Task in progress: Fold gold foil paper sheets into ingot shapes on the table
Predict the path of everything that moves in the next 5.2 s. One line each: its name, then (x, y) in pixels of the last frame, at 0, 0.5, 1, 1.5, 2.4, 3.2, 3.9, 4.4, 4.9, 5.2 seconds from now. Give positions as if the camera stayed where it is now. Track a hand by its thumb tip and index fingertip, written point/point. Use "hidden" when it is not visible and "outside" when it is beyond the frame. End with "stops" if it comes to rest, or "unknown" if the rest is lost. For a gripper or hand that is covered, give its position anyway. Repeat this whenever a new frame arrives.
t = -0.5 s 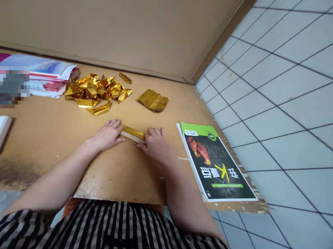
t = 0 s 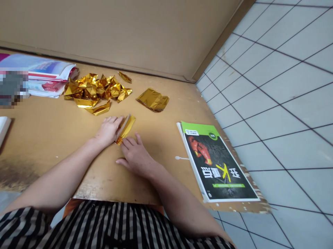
gold foil paper sheet with a pale back: (125, 129) (129, 128) (130, 136) (131, 134) (129, 133) (135, 128) (133, 129) stops
left hand: (119, 128)/(124, 118) (124, 125)/(126, 127) (127, 132)/(128, 133) (124, 141)/(127, 128) (118, 133)/(121, 129) (124, 135)/(125, 136) (128, 141)/(129, 135) (120, 140)/(125, 137) (122, 134)/(121, 137) (122, 133)/(121, 136)
right hand: (115, 161)/(118, 147) (120, 151)/(119, 138) (141, 138)/(139, 117) (138, 137)/(137, 121) (140, 131)/(138, 123) (145, 125)/(145, 119) (132, 136)/(136, 125) stops

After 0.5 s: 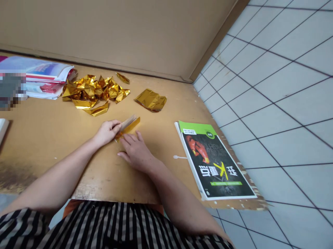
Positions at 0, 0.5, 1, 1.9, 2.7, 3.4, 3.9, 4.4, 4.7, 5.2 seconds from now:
gold foil paper sheet with a pale back: (127, 128) (128, 136) (130, 134) (128, 133) (133, 128) (131, 129) (130, 129) (130, 128) (130, 129) (132, 127)
left hand: (123, 125)/(124, 127) (125, 132)/(126, 133) (123, 141)/(126, 129) (116, 133)/(120, 129) (122, 135)/(124, 136) (126, 141)/(128, 135) (118, 140)/(123, 137) (120, 134)/(120, 138) stops
right hand: (118, 151)/(117, 138) (139, 138)/(137, 118) (137, 137)/(135, 122) (138, 131)/(136, 124) (143, 125)/(143, 120) (131, 136)/(134, 125) (131, 136)/(134, 125) (131, 135)/(133, 124) (132, 135)/(132, 125) (126, 136)/(125, 136)

